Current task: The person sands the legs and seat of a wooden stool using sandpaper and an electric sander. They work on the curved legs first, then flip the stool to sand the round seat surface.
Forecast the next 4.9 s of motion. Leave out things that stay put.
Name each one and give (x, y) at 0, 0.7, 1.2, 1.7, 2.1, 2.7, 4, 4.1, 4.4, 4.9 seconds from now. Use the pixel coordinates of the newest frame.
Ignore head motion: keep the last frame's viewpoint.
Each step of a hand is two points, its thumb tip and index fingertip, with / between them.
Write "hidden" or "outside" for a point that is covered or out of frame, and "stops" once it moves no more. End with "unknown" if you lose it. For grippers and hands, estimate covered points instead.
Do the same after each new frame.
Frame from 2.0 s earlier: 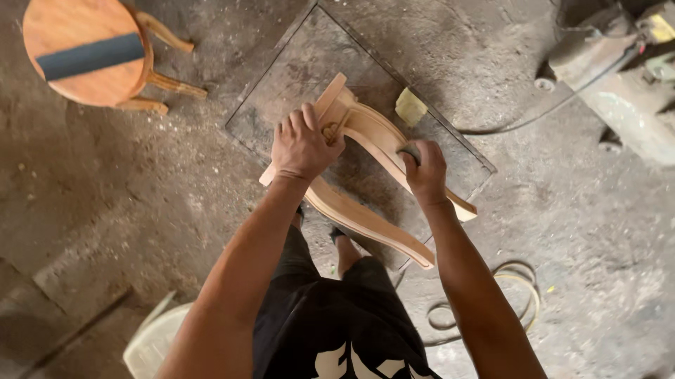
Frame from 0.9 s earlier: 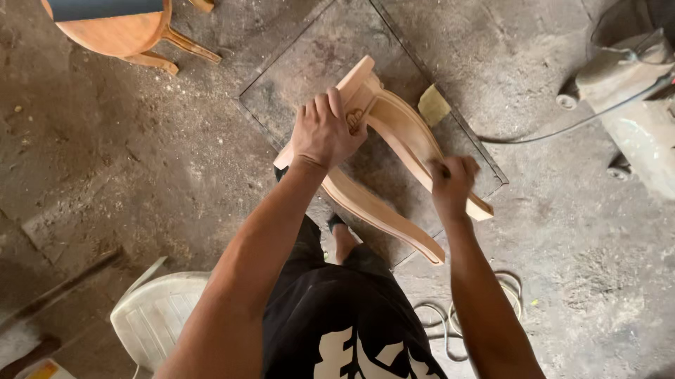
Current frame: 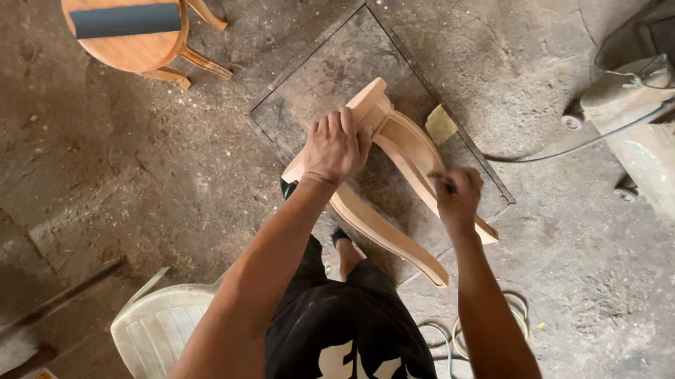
pale wooden stool with curved legs: (374, 166) (373, 166) (375, 184) (349, 177) (349, 177) (359, 165) (370, 165) (368, 164) (371, 159) (365, 159)
folded piece of sandpaper: (447, 184) (400, 117) (366, 219) (360, 256) (312, 229) (290, 163) (304, 152) (321, 125) (313, 127) hidden
left hand: (365, 129)/(345, 112) (364, 124)/(359, 111) (384, 143)/(383, 116) (262, 200)/(257, 197) (315, 247)/(333, 228) (280, 166)/(294, 169) (314, 157)/(323, 139) (342, 126)/(352, 114) (332, 137)/(339, 115) (390, 84)/(383, 87)
right hand: (430, 172)/(441, 180) (395, 115)/(400, 121) (363, 211)/(360, 214) (361, 258)/(370, 247) (312, 229)/(319, 229) (336, 211)/(363, 182) (365, 166)/(389, 140) (367, 167)/(386, 150) (356, 168)/(381, 153) (354, 168)/(372, 161)

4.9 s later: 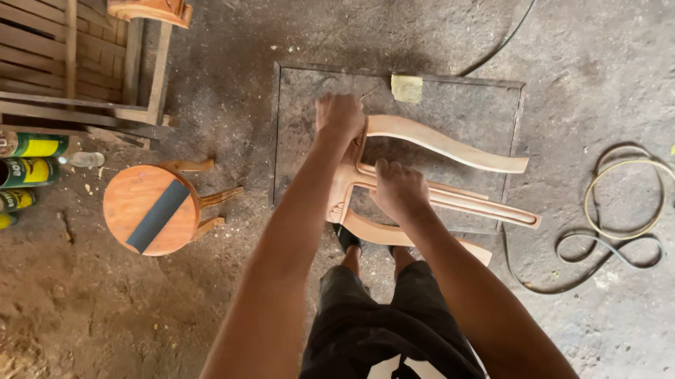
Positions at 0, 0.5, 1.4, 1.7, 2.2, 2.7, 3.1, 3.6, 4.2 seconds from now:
pale wooden stool with curved legs: (378, 181) (379, 179) (378, 172) (377, 176) (373, 176) (368, 178) (372, 179) (383, 172) (365, 166)
left hand: (356, 105)/(353, 110) (356, 106)/(354, 113) (350, 118)/(350, 116) (349, 126)/(351, 123) (349, 150)/(342, 136) (298, 248)/(295, 231) (338, 196)/(339, 176) (359, 104)/(350, 104) (310, 234)/(310, 222)
right hand: (374, 189)/(384, 174) (375, 190)/(388, 174) (382, 179)/(389, 170) (381, 184)/(388, 170) (372, 185)/(383, 166) (372, 182)/(385, 164) (372, 186)/(387, 163) (378, 182)/(383, 171) (364, 172)/(378, 152)

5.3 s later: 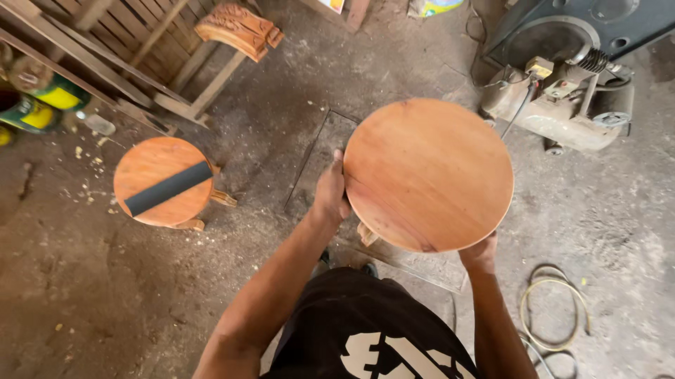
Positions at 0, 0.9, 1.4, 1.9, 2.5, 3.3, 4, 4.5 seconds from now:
pale wooden stool with curved legs: (427, 176) (472, 197) (472, 197) (472, 197) (455, 167) (478, 158) (490, 156) (509, 164)
folded piece of sandpaper: hidden (280, 189) (417, 280) (509, 337) (525, 223) (568, 202) (468, 248) (465, 239)
left hand: (340, 151)/(364, 152) (295, 183)/(286, 197) (403, 268)/(397, 272) (413, 190)/(406, 168) (401, 155)/(402, 149) (484, 159)/(497, 123) (510, 160)/(523, 120) (511, 191)/(538, 162)
right hand: (485, 216)/(477, 201) (504, 252)/(518, 242) (398, 292)/(410, 279) (509, 333)/(515, 324) (532, 217)/(522, 218) (565, 209)/(568, 194) (461, 254)/(474, 243) (461, 239)/(472, 240)

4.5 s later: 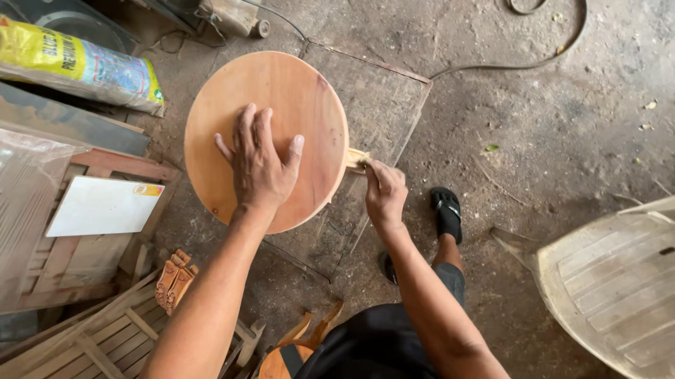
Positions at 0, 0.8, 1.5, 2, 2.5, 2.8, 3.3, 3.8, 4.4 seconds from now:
pale wooden stool with curved legs: (268, 142) (264, 144) (262, 145) (259, 142) (258, 143) (256, 142) (258, 151) (255, 135) (258, 131)
folded piece of sandpaper: (367, 164) (380, 158) (347, 176) (346, 179) (352, 165) (353, 162) (360, 170) (346, 166) (349, 166)
left hand: (298, 140)/(265, 111) (292, 140)/(263, 112) (289, 139)/(262, 111) stops
right hand: (367, 168)/(367, 158) (377, 167)/(375, 157) (343, 190)/(349, 152) (343, 186)/(345, 164) (349, 167)/(347, 158) (353, 160)/(346, 158) (357, 165)/(352, 164) (345, 170)/(339, 160) (345, 176)/(340, 163)

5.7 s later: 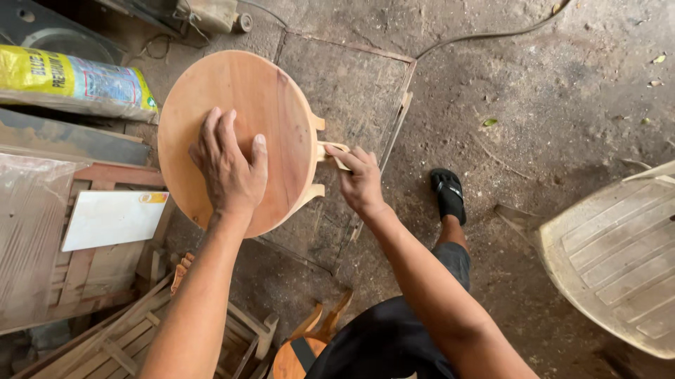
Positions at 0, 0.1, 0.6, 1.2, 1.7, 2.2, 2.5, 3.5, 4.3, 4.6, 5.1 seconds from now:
pale wooden stool with curved legs: (243, 145) (244, 143) (262, 132) (273, 106) (264, 95) (257, 95) (254, 100) (247, 99) (236, 115) (239, 132) (238, 145)
folded piece of sandpaper: (339, 158) (343, 151) (330, 140) (334, 129) (329, 106) (319, 88) (280, 71) (265, 55) (240, 49) (351, 156) (405, 159)
left hand: (263, 139)/(233, 111) (261, 139)/(231, 111) (264, 138)/(239, 106) (276, 127)/(250, 96) (276, 119)/(246, 89) (276, 120)/(243, 95) (277, 121)/(246, 96) (269, 116)/(238, 96) (270, 128)/(235, 101) (272, 130)/(234, 110) (319, 235)/(299, 219)
right hand: (334, 159)/(328, 144) (339, 145)/(332, 134) (331, 144)/(325, 135) (325, 126)/(330, 132) (322, 103)/(323, 102) (313, 92)/(308, 89) (283, 73)/(289, 79) (263, 58)/(264, 63) (263, 66)/(250, 55) (361, 147)/(342, 155) (391, 139)/(395, 134)

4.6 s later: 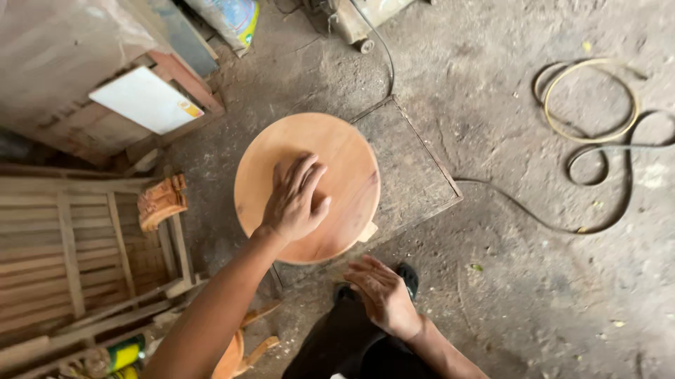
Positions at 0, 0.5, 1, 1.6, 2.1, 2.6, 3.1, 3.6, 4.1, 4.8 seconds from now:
pale wooden stool with curved legs: (307, 188) (298, 193) (298, 193) (285, 186) (294, 205) (302, 192) (302, 189) (305, 195) (288, 203) (291, 172)
folded piece of sandpaper: (356, 276) (384, 316) (289, 322) (290, 226) (249, 247) (249, 232) (257, 159) (273, 149) (237, 277) (288, 242)
left hand: (327, 199)/(318, 166) (289, 285)/(286, 258) (304, 332)/(319, 321) (297, 234)/(296, 224) (245, 239)/(239, 221) (247, 230)/(259, 213) (255, 165)/(268, 164) (272, 154)/(273, 137) (239, 281)/(249, 271) (260, 187)/(242, 157)
right hand: (368, 275)/(352, 272) (388, 301)/(393, 298) (272, 314)/(279, 314) (274, 225)/(264, 191) (272, 236)/(265, 201) (274, 231)/(268, 194) (272, 233)/(270, 200) (272, 227)/(274, 207) (253, 247)/(256, 217) (292, 258)/(284, 246)

